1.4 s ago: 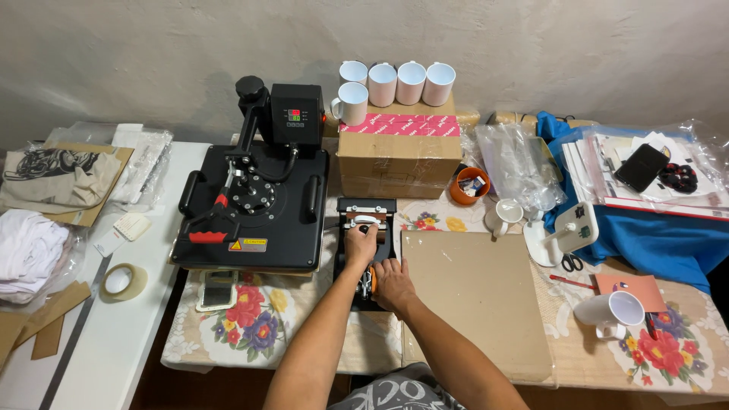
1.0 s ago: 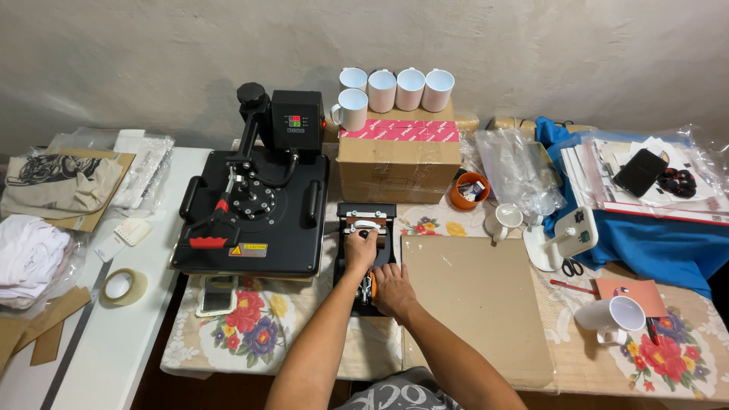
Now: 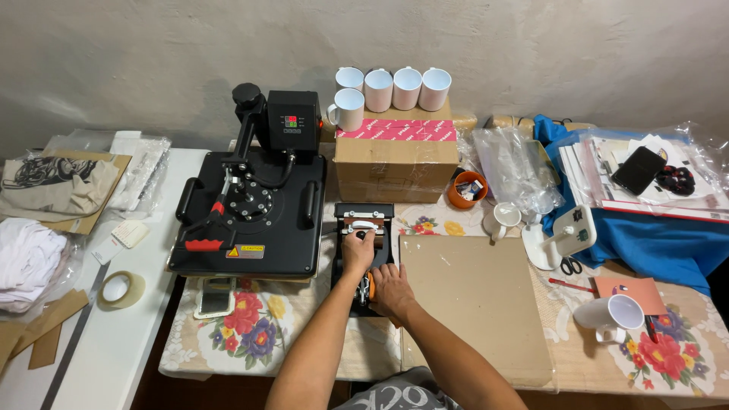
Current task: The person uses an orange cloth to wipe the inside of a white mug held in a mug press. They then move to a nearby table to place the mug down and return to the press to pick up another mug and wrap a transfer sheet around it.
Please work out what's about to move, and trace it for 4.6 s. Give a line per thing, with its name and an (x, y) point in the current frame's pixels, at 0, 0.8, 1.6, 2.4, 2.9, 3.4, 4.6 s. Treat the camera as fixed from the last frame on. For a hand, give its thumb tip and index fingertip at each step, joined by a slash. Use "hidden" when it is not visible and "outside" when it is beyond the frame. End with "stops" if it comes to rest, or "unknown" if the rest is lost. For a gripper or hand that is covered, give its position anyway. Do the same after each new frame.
orange cloth: (370, 286) (369, 284) (385, 274) (362, 229) (369, 230) (435, 266) (496, 318)
white mug: (363, 223) (363, 223) (363, 223) hidden hidden (423, 249) (483, 296)
curled brown transfer sheet: hidden hidden hidden hidden hidden (412, 247) (438, 252)
mug press lever with black grip: (360, 240) (359, 241) (365, 331) (365, 330) (366, 330) (365, 330) (372, 332)
left hand: (371, 230)/(371, 244) (373, 231)/(373, 243) (382, 381)/(373, 382) (374, 373)/(372, 381) (372, 372)/(370, 374) (376, 368)/(375, 376) (416, 325)/(418, 315)
right hand: (370, 308)/(373, 270) (365, 306)/(373, 272) (388, 288)/(389, 278) (360, 228)/(372, 235) (371, 235)/(379, 231) (443, 275)/(451, 274) (500, 321)/(500, 305)

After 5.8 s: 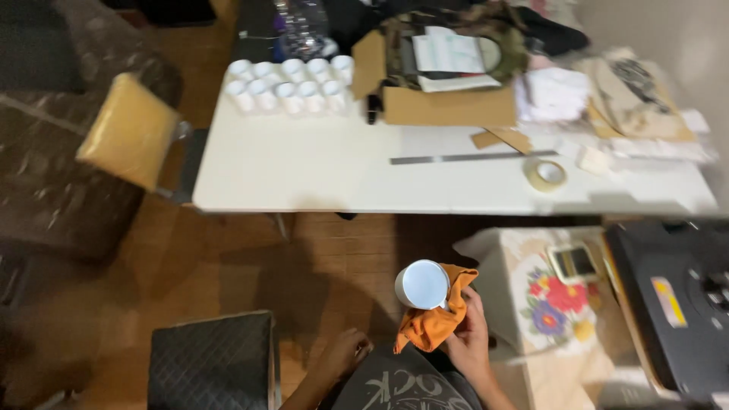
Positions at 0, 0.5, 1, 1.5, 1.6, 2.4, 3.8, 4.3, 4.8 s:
orange cloth: (436, 317) (309, 150) (238, 87) (188, 65) (179, 57) (226, 56) outside outside hidden
white mug: (423, 285) (334, 182) (270, 139) (234, 114) (229, 109) (231, 106) hidden hidden hidden
left hand: (369, 347)/(371, 348) (322, 278)/(320, 283) (290, 214)/(290, 215) (228, 203)/(225, 208) (226, 206)/(223, 211) (263, 181)/(261, 184) (502, 342)/(513, 357) outside outside
right hand: (437, 318)/(444, 297) (364, 213)/(360, 199) (293, 165)/(294, 154) (261, 140)/(261, 135) (259, 136)/(259, 134) (307, 159)/(306, 150) (469, 369)/(486, 395) outside outside

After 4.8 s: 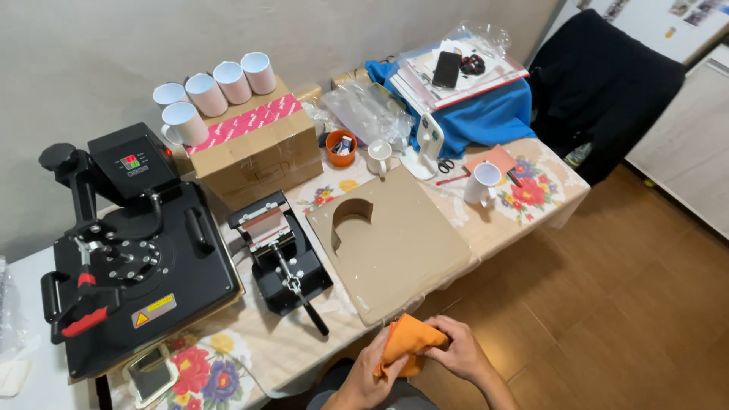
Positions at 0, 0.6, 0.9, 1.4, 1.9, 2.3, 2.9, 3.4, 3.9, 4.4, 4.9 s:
orange cloth: (410, 343) (397, 201) (398, 178) (407, 152) stops
white mug: (185, 124) (185, 124) (185, 124) (185, 124) (188, 133) (336, 229) (339, 229) (341, 234) (333, 206) (336, 195) (346, 187)
curled brown transfer sheet: (350, 215) (350, 215) (350, 215) (350, 215) (344, 215) (346, 219) (338, 209) (334, 203) (338, 210) (345, 201) (355, 194)
left hand: (406, 353)/(406, 323) (371, 275)/(361, 270) (325, 243)/(323, 243) (193, 154)/(163, 148) (176, 140)/(172, 142) (309, 222)/(314, 219) (313, 217)/(322, 222) (314, 226)/(320, 227) (309, 199)/(315, 206) (325, 187)/(324, 203) (339, 180)/(330, 194)
right hand: (415, 349)/(421, 334) (441, 246)/(444, 223) (414, 259)/(413, 247) (401, 275)/(402, 269) (368, 213)/(363, 197) (342, 212)/(348, 210) (359, 201)/(349, 205) (350, 184)/(340, 195) (339, 208)/(327, 194) (342, 205)/(333, 192) (351, 192)/(336, 188)

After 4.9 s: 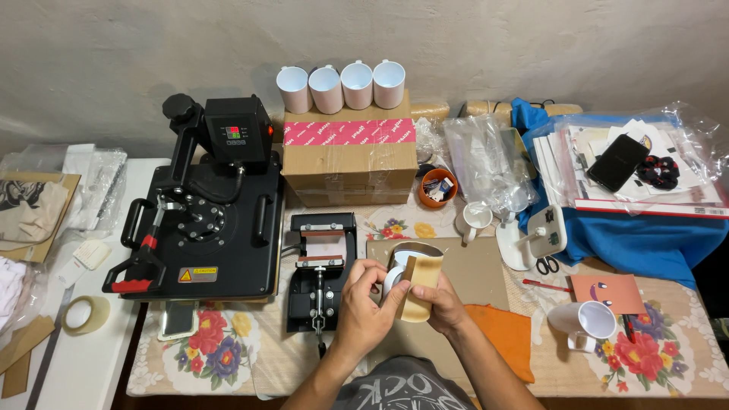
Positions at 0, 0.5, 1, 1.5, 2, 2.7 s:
left hand: (405, 284)/(389, 288) (402, 282)/(391, 280) (408, 285)/(388, 277) (406, 289)/(394, 283) (408, 293)/(400, 292) (404, 292)/(386, 266)
right hand: (414, 289)/(402, 264) (417, 296)/(399, 262) (413, 293)/(400, 262) (416, 293)/(399, 265) (429, 299)/(403, 274) (433, 281)/(396, 276)

